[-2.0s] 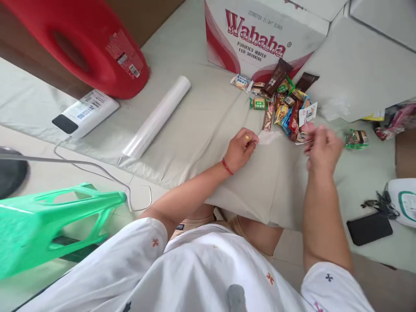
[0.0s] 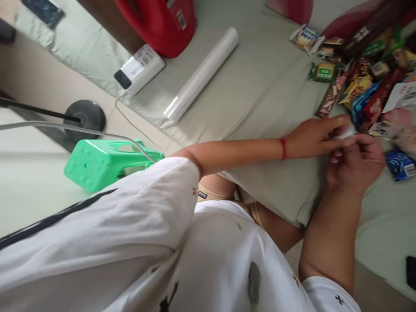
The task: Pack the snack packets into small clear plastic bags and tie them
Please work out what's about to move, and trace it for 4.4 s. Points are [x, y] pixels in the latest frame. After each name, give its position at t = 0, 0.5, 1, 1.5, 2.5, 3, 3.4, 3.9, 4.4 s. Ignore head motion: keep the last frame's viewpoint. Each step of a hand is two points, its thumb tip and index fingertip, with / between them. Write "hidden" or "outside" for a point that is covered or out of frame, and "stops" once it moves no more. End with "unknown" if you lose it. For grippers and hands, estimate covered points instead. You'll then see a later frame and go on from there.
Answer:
clear plastic film: [344, 133] [314, 143] [313, 131] [312, 133] [341, 140] [351, 142] [354, 148] [353, 158] [348, 159]
left hand: [356, 142]/[349, 138] [334, 132]/[312, 138] [320, 96]/[306, 110] [333, 117]/[316, 120] [333, 132]/[313, 138] [325, 146]/[318, 139] [318, 133]/[313, 130] [319, 149]/[315, 141] [323, 156]/[323, 155]
right hand: [347, 136]/[357, 142] [330, 142]/[332, 143] [348, 139]/[351, 144] [306, 143]/[311, 143] [380, 137]/[373, 146] [388, 142]/[383, 158] [394, 139]/[384, 152] [392, 146]/[384, 158] [390, 142]/[373, 154]

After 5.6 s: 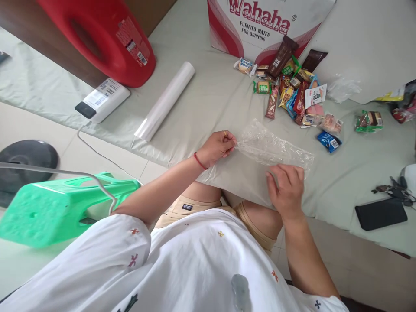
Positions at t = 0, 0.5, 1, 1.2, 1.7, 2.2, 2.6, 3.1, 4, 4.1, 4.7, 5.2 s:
clear plastic film: [273, 149] [278, 157] [278, 157] [286, 153] [289, 169] [273, 155] [270, 156] [267, 145] [260, 152] [260, 152] [258, 149] [253, 144]
left hand: [236, 144]/[235, 143] [246, 137]/[240, 138] [272, 161]/[264, 164] [268, 157]/[260, 161] [272, 155]/[267, 162] [260, 148]/[258, 158] [258, 144]/[250, 154] [253, 141]/[247, 152] [243, 133]/[236, 142] [243, 132]/[236, 142] [240, 138]/[234, 138] [266, 184]/[259, 180]
right hand: [270, 175]/[269, 169] [269, 158]/[271, 160] [269, 159]/[272, 160] [276, 159]/[276, 160] [265, 164]/[264, 157] [276, 164]/[276, 159] [280, 166]/[280, 164] [265, 175]/[266, 170] [280, 197]/[287, 187] [270, 198]/[279, 187] [275, 181]/[274, 183] [268, 181]/[266, 180]

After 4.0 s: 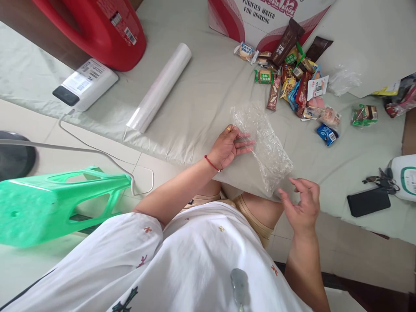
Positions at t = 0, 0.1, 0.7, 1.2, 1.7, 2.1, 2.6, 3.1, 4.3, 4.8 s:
clear plastic film: [262, 145] [262, 144] [260, 141] [256, 136] [257, 138] [256, 138] [258, 139] [255, 140] [251, 143] [257, 151]
left hand: [245, 124]/[237, 134] [244, 124]/[237, 134] [242, 130]/[235, 130] [269, 176]/[261, 172] [264, 171]/[256, 172] [265, 167]/[258, 171] [265, 174]/[261, 163] [246, 169]/[245, 158] [238, 152]/[236, 156] [238, 138]/[234, 153]
right hand: [280, 188]/[288, 179] [270, 189]/[279, 178] [277, 173]/[275, 175] [270, 173]/[268, 172] [271, 173]/[268, 173] [266, 175]/[262, 174] [261, 186]/[256, 181] [292, 180]/[284, 184] [257, 169]/[255, 170] [294, 163]/[295, 166]

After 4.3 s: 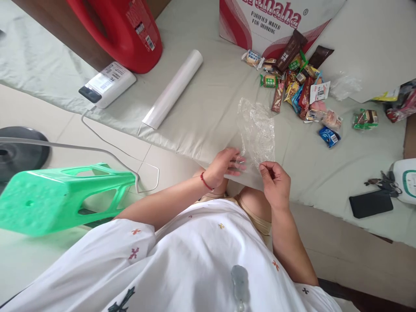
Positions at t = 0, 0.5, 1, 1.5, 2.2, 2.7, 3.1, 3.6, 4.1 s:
clear plastic film: [256, 141] [262, 149] [264, 153] [256, 157] [260, 151] [262, 155] [269, 158] [273, 156] [276, 146]
left hand: [244, 149]/[242, 154] [244, 136]/[240, 150] [252, 143]/[248, 156] [230, 134]/[226, 148] [256, 122]/[250, 132] [238, 110]/[232, 112] [257, 134]/[256, 130] [256, 147]/[255, 128] [254, 140]/[252, 121]
right hand: [262, 166]/[259, 167] [297, 161]/[298, 165] [279, 147]/[280, 144] [290, 136]/[288, 145] [293, 132]/[291, 142] [303, 146]/[301, 155] [302, 143]/[298, 153] [325, 149]/[314, 153] unknown

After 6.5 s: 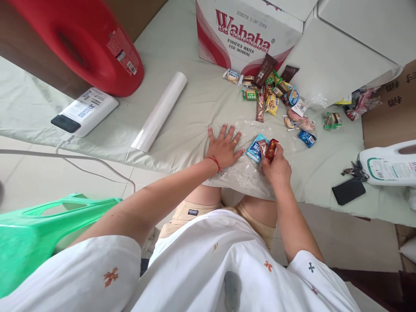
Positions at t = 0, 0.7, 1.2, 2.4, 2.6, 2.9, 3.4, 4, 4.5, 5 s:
clear plastic film: [260, 159] [260, 159] [260, 159] [260, 159] [260, 159] [264, 161] [274, 162] [269, 164] [262, 161] [258, 156]
bunch of red, brown and light blue snack packets: [263, 149] [260, 144] [261, 146] [260, 149] [265, 157] [265, 157] [265, 157] [263, 165] [260, 160] [257, 153]
right hand: [262, 157]/[276, 145] [251, 142]/[271, 134] [256, 153]/[268, 138] [241, 159]/[253, 146] [220, 175]/[229, 163] [247, 172]/[244, 171] [272, 185]/[269, 188] [282, 167]/[283, 171] [266, 161]/[267, 167] [251, 165]/[249, 156]

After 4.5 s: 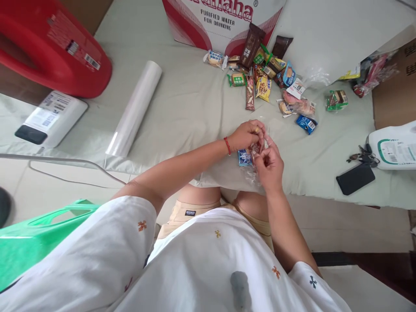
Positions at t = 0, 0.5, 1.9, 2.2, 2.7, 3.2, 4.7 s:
bunch of red, brown and light blue snack packets: [250, 155] [248, 147] [251, 153] [252, 152] [253, 154] [253, 150] [258, 154]
right hand: [258, 156]/[259, 162] [244, 161]/[241, 151] [255, 176]/[248, 171] [255, 152]/[255, 154] [270, 151]/[269, 146] [260, 163]/[253, 148] [262, 162]/[258, 159]

